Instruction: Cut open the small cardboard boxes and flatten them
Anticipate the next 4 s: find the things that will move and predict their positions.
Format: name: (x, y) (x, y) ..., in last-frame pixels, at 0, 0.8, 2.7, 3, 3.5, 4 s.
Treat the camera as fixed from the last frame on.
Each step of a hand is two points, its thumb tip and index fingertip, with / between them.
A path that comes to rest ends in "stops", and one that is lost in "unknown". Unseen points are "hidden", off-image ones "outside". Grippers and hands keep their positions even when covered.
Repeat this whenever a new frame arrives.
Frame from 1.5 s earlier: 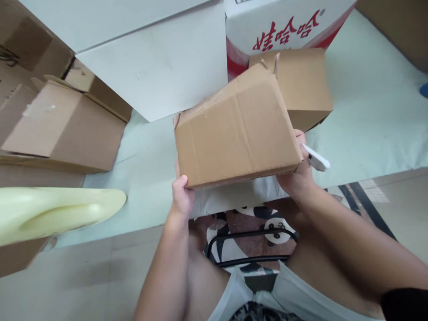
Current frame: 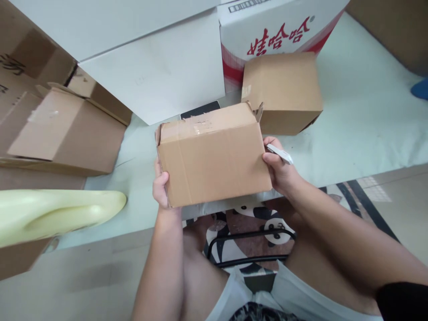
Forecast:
small brown cardboard box: (213, 156) (209, 154) (224, 117) (222, 145) (213, 149) (190, 133)
white utility knife: (278, 152) (278, 149) (299, 153) (285, 156) (271, 166) (278, 176)
right hand: (259, 153)/(265, 146) (260, 147)/(266, 149) (268, 148)/(274, 146) (258, 150)/(272, 147) (246, 159)/(265, 152) (255, 168)/(265, 160)

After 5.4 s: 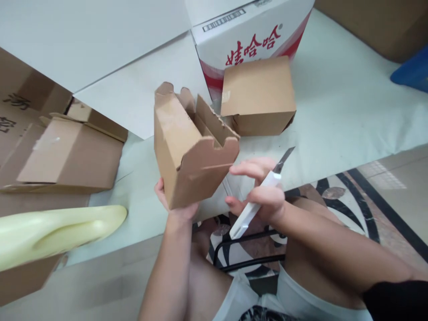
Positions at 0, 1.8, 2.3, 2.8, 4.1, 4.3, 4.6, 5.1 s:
small brown cardboard box: (191, 150) (223, 208) (269, 193) (189, 144) (185, 151) (190, 148) stops
white utility knife: (259, 198) (300, 154) (376, 211) (286, 162) (239, 182) (240, 177) (243, 173) (253, 164)
right hand: (229, 201)/(244, 202) (274, 136)/(271, 139) (362, 245)/(317, 210) (261, 147)/(265, 142) (217, 183)/(222, 166) (221, 175)/(225, 162) (225, 172)/(229, 160) (236, 161)/(244, 151)

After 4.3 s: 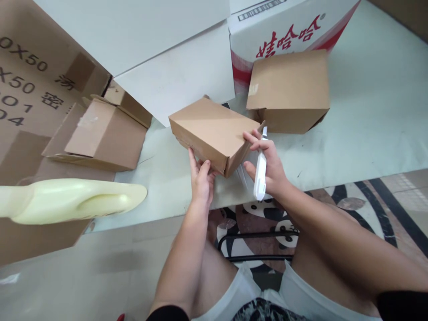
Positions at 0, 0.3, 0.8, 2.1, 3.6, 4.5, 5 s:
small brown cardboard box: (214, 136) (215, 134) (214, 134) (214, 136) (212, 135) (214, 118) (220, 123)
white utility knife: (261, 168) (265, 164) (277, 157) (277, 154) (275, 153) (264, 158) (275, 155)
left hand: (208, 159)/(188, 148) (203, 158)/(190, 147) (195, 160)/(194, 152) (184, 160)/(196, 155) (177, 159)/(191, 152) (221, 169)/(196, 146) (178, 160)/(180, 152)
right hand: (243, 165)/(248, 152) (247, 162)/(253, 150) (259, 152)/(269, 143) (257, 147)/(267, 144) (254, 142)/(263, 143) (246, 158)/(244, 141) (254, 154)/(251, 140)

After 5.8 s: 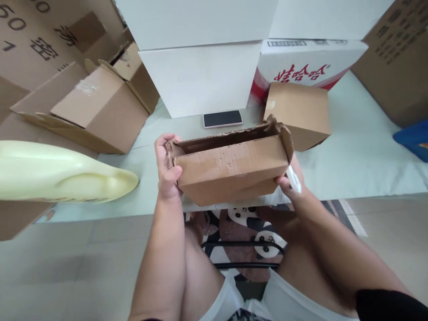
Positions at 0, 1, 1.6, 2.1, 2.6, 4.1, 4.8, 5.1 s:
small brown cardboard box: (231, 165) (248, 167) (246, 173) (425, 184) (332, 135) stops
small brown cardboard box: (299, 114) (299, 114) (299, 114) (299, 114) (299, 114) (288, 126) (280, 125) (252, 175)
white utility knife: (293, 178) (317, 165) (307, 183) (377, 195) outside (318, 154) (358, 148) (319, 170)
left hand: (181, 169)/(174, 137) (210, 160)/(210, 158) (187, 155)/(195, 148) (196, 155)/(206, 153) (196, 155)/(207, 154) (214, 154)/(216, 161) (195, 145)/(197, 148) (157, 151)/(182, 139)
right hand: (278, 180)/(274, 146) (292, 154)/(296, 152) (280, 186)/(292, 163) outside (376, 184)/(391, 192) (295, 151)/(310, 146) (306, 125)/(323, 125) (275, 164)/(295, 164)

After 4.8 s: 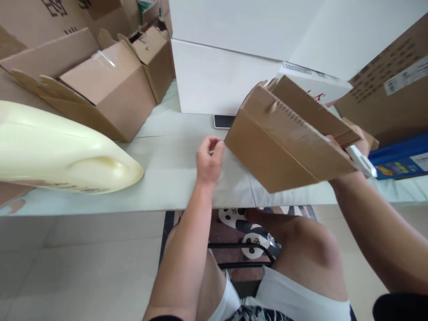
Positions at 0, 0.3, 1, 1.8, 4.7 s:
small brown cardboard box: (291, 136) (264, 177) (269, 187) (268, 177) (259, 172)
white utility knife: (360, 160) (330, 175) (314, 210) (341, 203) (383, 179)
left hand: (221, 141)/(221, 144) (213, 140)/(223, 132) (236, 174)/(240, 156) (242, 154)/(238, 147) (233, 162)/(237, 165)
right hand: (322, 137)/(331, 140) (293, 167)/(307, 169) (290, 201)/(300, 208) (308, 212)/(328, 199) (372, 163)/(353, 160)

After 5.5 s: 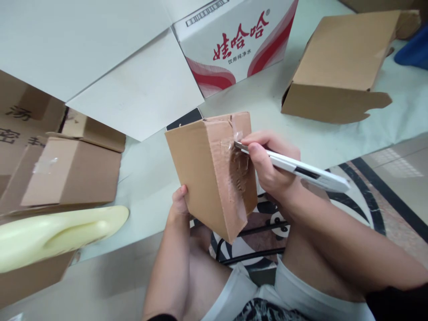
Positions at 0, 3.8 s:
small brown cardboard box: (214, 174) (174, 154)
white utility knife: (294, 166) (229, 186)
right hand: (251, 143)/(243, 150) (215, 176)/(217, 167)

